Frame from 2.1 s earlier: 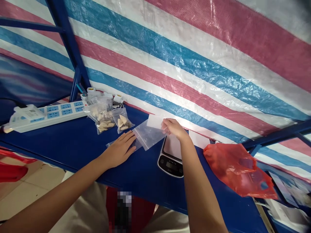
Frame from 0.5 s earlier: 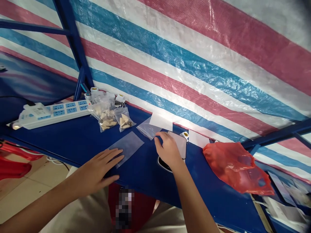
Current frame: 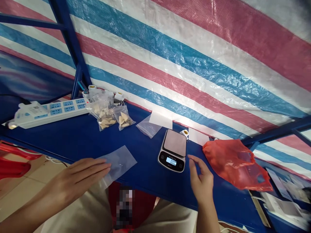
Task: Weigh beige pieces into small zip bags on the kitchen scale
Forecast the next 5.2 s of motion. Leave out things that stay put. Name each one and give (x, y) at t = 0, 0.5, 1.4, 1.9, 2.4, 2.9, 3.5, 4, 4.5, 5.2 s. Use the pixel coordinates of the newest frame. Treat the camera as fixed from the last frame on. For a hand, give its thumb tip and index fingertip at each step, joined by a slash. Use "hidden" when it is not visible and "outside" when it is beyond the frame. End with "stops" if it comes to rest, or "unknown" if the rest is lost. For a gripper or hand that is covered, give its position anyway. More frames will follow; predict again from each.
empty clear zip bag: (117, 164) (141, 149) (165, 133) stops
pair of zip bags for beige pieces: (105, 115) (105, 115) (105, 115) (105, 115) (112, 121) (116, 124) (203, 172) (215, 193) (276, 232) (281, 192)
red plastic carrier bag: (235, 164) (235, 164) (235, 164) (235, 164) (235, 164) (235, 164) (235, 164) (235, 164) (234, 161) (230, 168)
right hand: (191, 161)/(188, 158) (202, 174)/(199, 173) (202, 175)/(199, 173) (202, 174)/(199, 173) (202, 174)/(199, 173) (202, 175)/(199, 173) (226, 205)/(212, 174) (219, 186)/(210, 176) outside/(270, 216) (297, 204)/(280, 191)

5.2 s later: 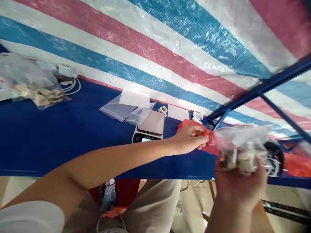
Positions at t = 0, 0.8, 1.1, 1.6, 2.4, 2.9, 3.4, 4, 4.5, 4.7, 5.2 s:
pair of zip bags for beige pieces: (242, 149) (203, 142) (194, 138) (188, 145) (192, 139) (204, 131) (212, 164) (123, 163) (76, 133) (86, 144) (93, 140)
red plastic carrier bag: (202, 137) (192, 139) (191, 143) (193, 150) (193, 149) (194, 147) (189, 138) (186, 148) stops
left hand: (210, 139)/(204, 141) (191, 134)/(196, 123) (185, 138)/(186, 137) (185, 138)/(181, 142) (190, 128)/(192, 129) (190, 127)/(197, 119) (180, 168)/(186, 136) (113, 142)/(115, 145) (41, 117)/(48, 118) (64, 121)/(70, 122) (69, 124)/(74, 125)
right hand: (253, 157)/(241, 148) (196, 142)/(199, 137) (187, 140)/(188, 134) (188, 140)/(188, 136) (197, 134)/(198, 134) (215, 126)/(216, 125) (239, 173)/(243, 169) (143, 159)/(144, 160) (104, 138)/(114, 134) (109, 138)/(118, 126) (59, 174)/(74, 149)

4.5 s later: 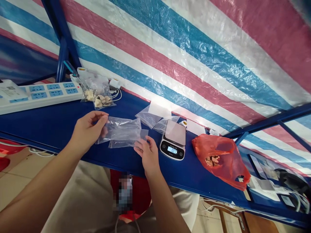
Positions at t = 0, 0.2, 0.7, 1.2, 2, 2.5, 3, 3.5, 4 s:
pair of zip bags for beige pieces: (123, 131) (130, 142) (132, 139) (135, 132) (134, 145) (125, 146) (121, 144) (123, 145) (134, 139)
left hand: (110, 116)/(110, 117) (120, 121)/(120, 122) (121, 124)/(121, 125) (125, 123)/(125, 125) (131, 132)/(131, 128) (125, 128)/(127, 126) (111, 131)/(106, 129) (124, 137)/(118, 132) (123, 131)/(119, 126)
right hand: (143, 139)/(146, 137) (151, 140)/(154, 131) (111, 162)/(121, 144) (114, 164)/(125, 141) (118, 145)/(130, 130) (132, 144)/(141, 132) (129, 144)/(138, 133) (129, 148)/(137, 136) (143, 140)/(146, 135)

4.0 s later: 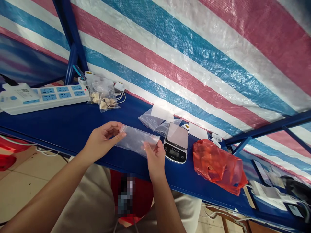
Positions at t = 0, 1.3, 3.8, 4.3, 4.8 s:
pair of zip bags for beige pieces: (137, 140) (159, 123) hidden hidden hidden
zip bag for beige pieces: (95, 91) (95, 91) (97, 92) (97, 90) (112, 90)
zip bag for beige pieces: (107, 97) (107, 97) (110, 95) (110, 96) (123, 93)
left hand: (127, 133)/(123, 128) (147, 115)/(144, 108) (108, 94)/(99, 80) (114, 87)/(104, 84) (127, 83)/(114, 86)
right hand: (146, 142)/(148, 137) (177, 117)/(182, 116) (157, 131)/(162, 142) (157, 130)/(162, 141) (156, 128)/(157, 130)

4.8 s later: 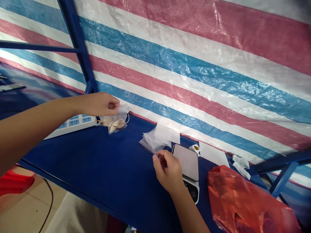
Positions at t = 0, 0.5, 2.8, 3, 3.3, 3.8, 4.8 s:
zip bag for beige pieces: (107, 118) (221, 226) hidden hidden hidden outside outside
zip bag for beige pieces: (117, 120) (226, 226) hidden hidden hidden outside outside
red plastic carrier bag: (245, 204) (245, 204) (250, 211) (252, 210) (256, 212) (258, 217) (240, 215)
left hand: (124, 109)/(112, 113) (250, 200)/(236, 197) outside outside/(248, 232) outside outside (271, 219)/(287, 201)
right hand: (154, 156)/(156, 157) (243, 215)/(225, 189) unknown

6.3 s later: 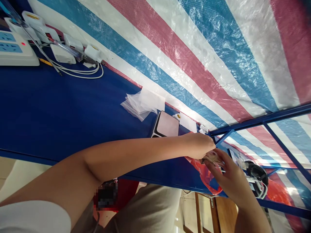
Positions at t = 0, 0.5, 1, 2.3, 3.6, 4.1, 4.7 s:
zip bag for beige pieces: (211, 159) (216, 157) (208, 153) (240, 187) (119, 133) (89, 97) (90, 101)
zip bag for beige pieces: (215, 161) (219, 160) (210, 155) (244, 192) (117, 144) (90, 132) (114, 142)
red plastic carrier bag: (203, 168) (205, 169) (205, 171) (204, 157) (206, 170) stops
left hand: (204, 152)/(205, 153) (211, 147)/(210, 149) (210, 146)/(208, 149) (245, 167)/(223, 140) (99, 116)/(103, 113) (59, 83)/(62, 80) (90, 115)/(93, 100)
right hand: (207, 161)/(209, 151) (213, 155)/(214, 153) (211, 152)/(211, 153) (270, 201)/(260, 195) (147, 156)/(147, 151) (103, 144)/(108, 130) (116, 149)/(113, 132)

